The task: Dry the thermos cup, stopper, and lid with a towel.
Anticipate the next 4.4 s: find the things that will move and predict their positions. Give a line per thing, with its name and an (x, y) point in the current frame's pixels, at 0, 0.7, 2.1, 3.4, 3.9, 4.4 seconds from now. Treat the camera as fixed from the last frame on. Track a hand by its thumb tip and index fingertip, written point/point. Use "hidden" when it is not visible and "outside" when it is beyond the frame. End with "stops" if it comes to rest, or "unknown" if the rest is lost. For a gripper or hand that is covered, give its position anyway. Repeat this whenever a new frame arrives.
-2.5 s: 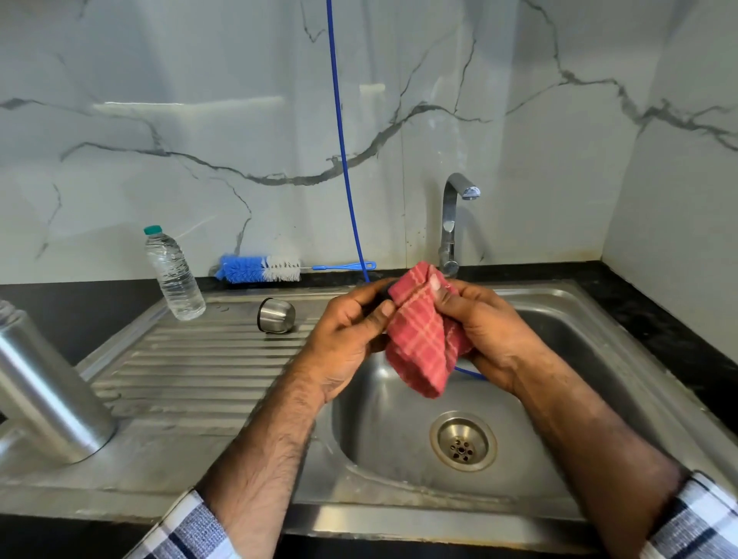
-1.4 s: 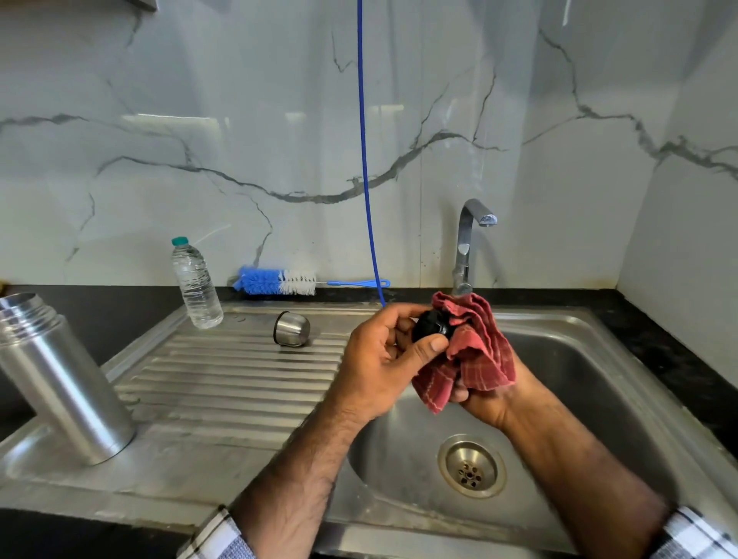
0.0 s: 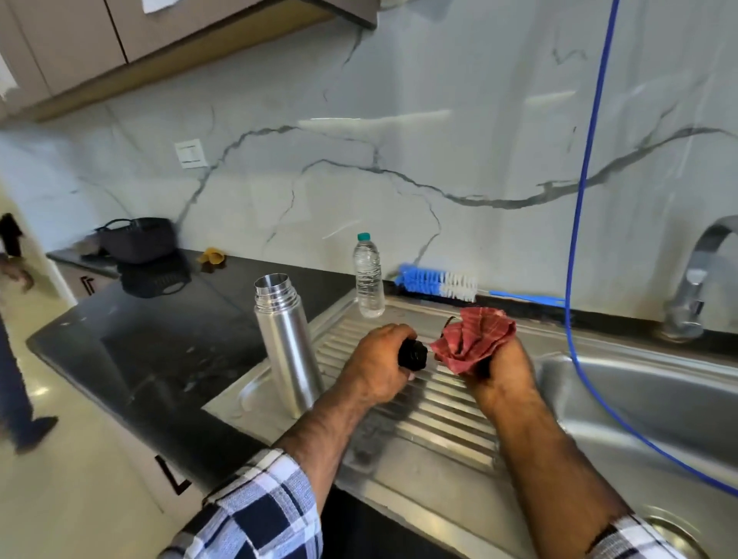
red checked towel: (474, 339) (529, 337) outside (731, 412) (737, 423) (689, 406)
black thermos stopper: (412, 355) (427, 364) stops
steel thermos cup lid: hidden (459, 336) (657, 361) (685, 390) (709, 404) (657, 388)
left hand: (411, 376)/(415, 339) (440, 353)/(439, 313) (619, 368)/(638, 374) outside/(699, 379) (721, 424)/(704, 392) (679, 394)/(676, 394)
right hand: (471, 326)/(474, 338) (532, 322)/(522, 321) outside (732, 350)/(695, 361) outside/(699, 364) (700, 351)/(680, 352)

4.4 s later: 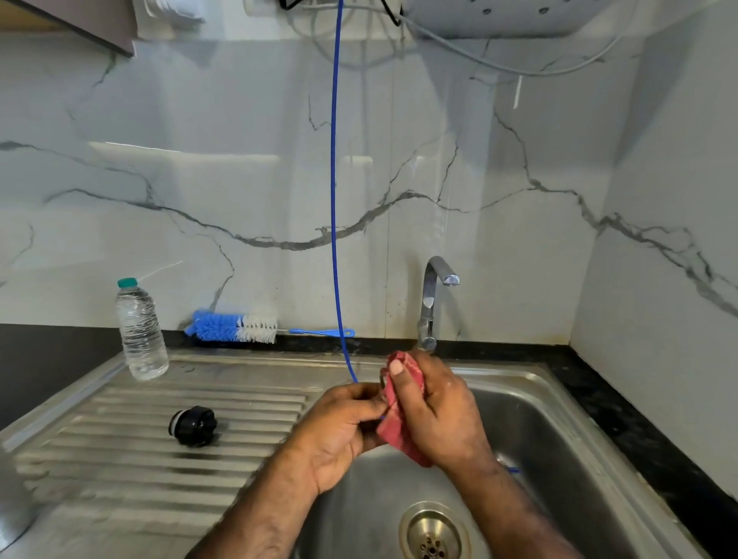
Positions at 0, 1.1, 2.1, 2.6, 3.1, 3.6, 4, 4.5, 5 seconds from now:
red checked towel: (399, 413) (455, 451) (429, 401) (443, 419) (425, 408) (426, 406) (444, 430) (437, 393) (424, 383)
steel thermos cup lid: (384, 401) (430, 416) (406, 378) (417, 395) (403, 385) (408, 383) (418, 402) (388, 365) (365, 383)
left hand: (396, 403)/(402, 402) (442, 441)/(432, 377) (427, 402)/(420, 380) (429, 432)/(416, 358) (413, 413)/(413, 366) (428, 406)/(419, 372) (435, 432)/(421, 372) (396, 398)/(391, 368) (389, 396)/(381, 360)
right hand: (400, 365)/(395, 367) (422, 386)/(404, 407) (425, 355)/(420, 365) (432, 353)/(403, 379) (417, 351)/(415, 377) (435, 346)/(420, 376) (432, 348)/(404, 377) (425, 357)/(424, 352) (426, 389)/(415, 351)

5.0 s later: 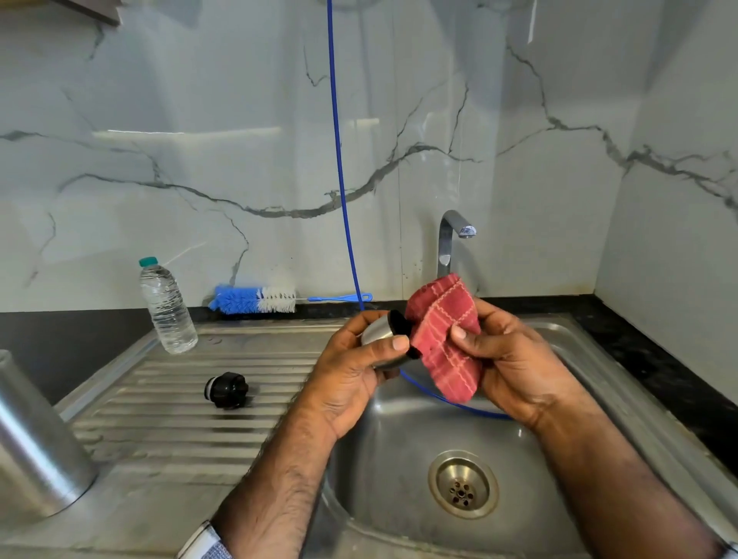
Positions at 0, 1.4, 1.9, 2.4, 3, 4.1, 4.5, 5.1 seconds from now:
red checked towel: (445, 334) (456, 366) (440, 367) (427, 361) (395, 352) (343, 342) (356, 325) (384, 377)
steel thermos cup lid: (386, 338) (416, 347) (403, 357) (390, 372) (317, 312) (270, 357) (269, 358) (265, 361)
left hand: (411, 348)/(401, 315) (429, 374)/(419, 321) (423, 383)/(416, 333) (413, 351)/(414, 349) (306, 301)/(296, 304) (263, 381)/(283, 336) (326, 328)/(328, 300) (367, 327)/(366, 355)
right hand: (447, 339)/(435, 305) (441, 326)/(430, 335) (432, 352)/(439, 339) (420, 371)/(421, 344) (411, 353)/(408, 316) (355, 344)/(353, 328) (371, 317)/(375, 303) (377, 409)/(382, 352)

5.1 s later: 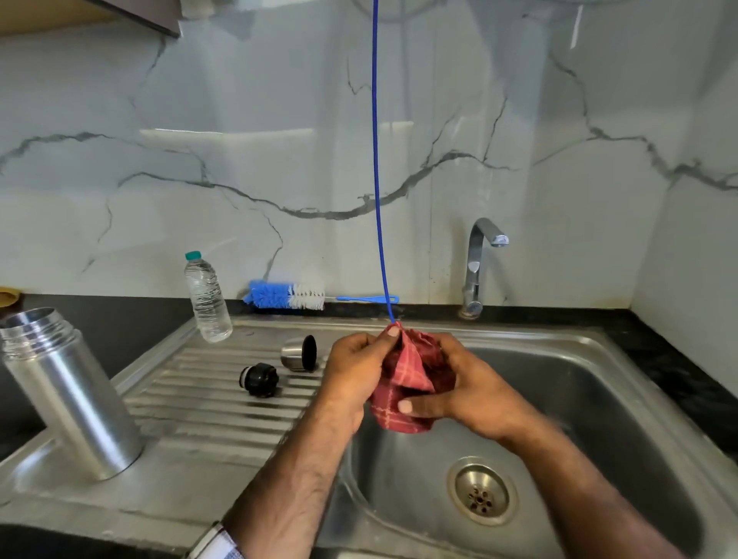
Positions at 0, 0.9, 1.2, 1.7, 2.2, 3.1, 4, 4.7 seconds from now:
red checked towel: (411, 378) (428, 330) (424, 350) (466, 420) (487, 411) (537, 414) (545, 400) outside
left hand: (396, 328)/(393, 355) (432, 363)/(412, 298) (383, 329)/(370, 308) (436, 357)/(415, 306) (430, 339)/(447, 326) (445, 368)/(437, 347) (479, 311)/(477, 297) (674, 344)/(711, 331)
right hand: (402, 408)/(409, 354) (491, 306)/(426, 322) (441, 346)/(449, 330) (436, 365)/(454, 341) (460, 366)/(471, 351) (474, 320)/(472, 323) (534, 298)/(488, 293) outside

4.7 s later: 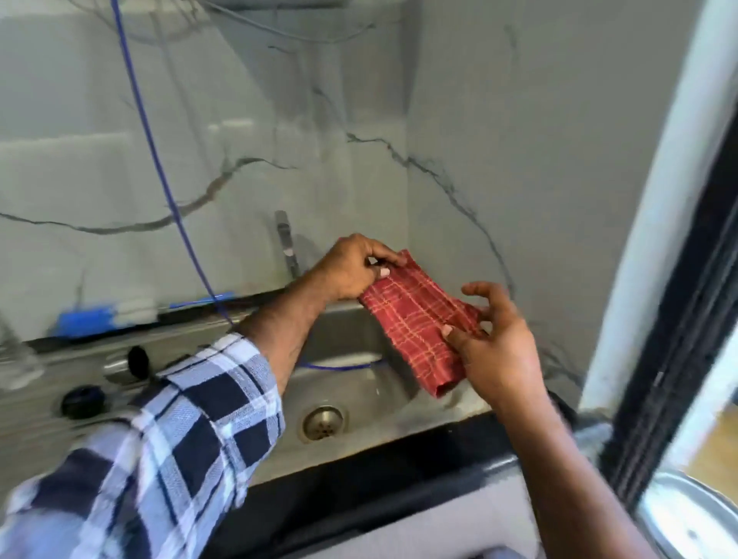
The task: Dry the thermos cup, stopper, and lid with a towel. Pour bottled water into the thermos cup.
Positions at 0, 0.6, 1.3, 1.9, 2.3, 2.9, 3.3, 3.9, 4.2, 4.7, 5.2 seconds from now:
red checked towel: (420, 323) (491, 367) (492, 375) hidden hidden hidden hidden hidden hidden hidden hidden
clear plastic water bottle: (12, 355) (12, 355) (12, 355) (12, 355) outside outside (31, 364) outside outside outside outside
left hand: (381, 275)/(398, 263) (454, 330)/(468, 319) (361, 322)/(355, 314) (2, 318)/outside (24, 328)/outside (8, 319)/outside (56, 355)/(19, 349) (21, 431)/outside outside outside outside
right hand: (445, 333)/(455, 297) (523, 384)/(515, 379) (365, 360)/(387, 350) (33, 332)/(63, 332) (35, 336)/(52, 341) (57, 317)/(74, 323) outside/(4, 282) outside outside outside outside

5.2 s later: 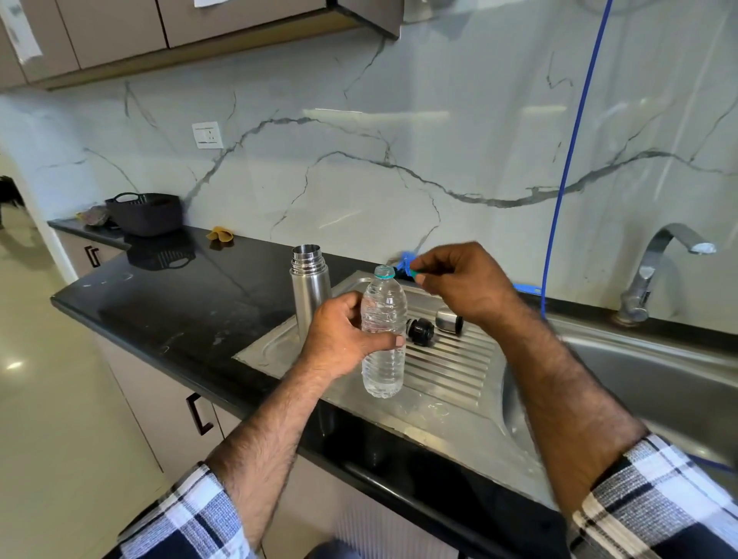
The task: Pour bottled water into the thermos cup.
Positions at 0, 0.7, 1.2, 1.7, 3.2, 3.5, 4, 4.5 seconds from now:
clear plastic water bottle: (384, 334) (377, 336) (391, 339) (391, 334) (465, 368) (462, 367) (496, 363) (703, 372)
teal bottle cap: (413, 274) (421, 401) (427, 403) (427, 403) (427, 403) (427, 403) (427, 403) hidden
steel thermos body: (310, 297) (310, 297) (310, 297) (310, 297) (339, 300) (363, 296) (409, 304) (586, 343)
left hand: (400, 342)/(381, 311) (394, 343)/(373, 314) (408, 345)/(385, 317) (409, 344)/(353, 270) (364, 296)/(327, 280) (387, 294)/(349, 275) (436, 307)/(399, 275) (622, 357)/(575, 312)
right hand: (417, 277)/(413, 266) (429, 403)/(419, 394) (382, 293)/(397, 282) (373, 316)/(385, 294) (447, 349)/(463, 327) (440, 347)/(458, 323) (462, 346)/(490, 318) (646, 352)/(676, 324)

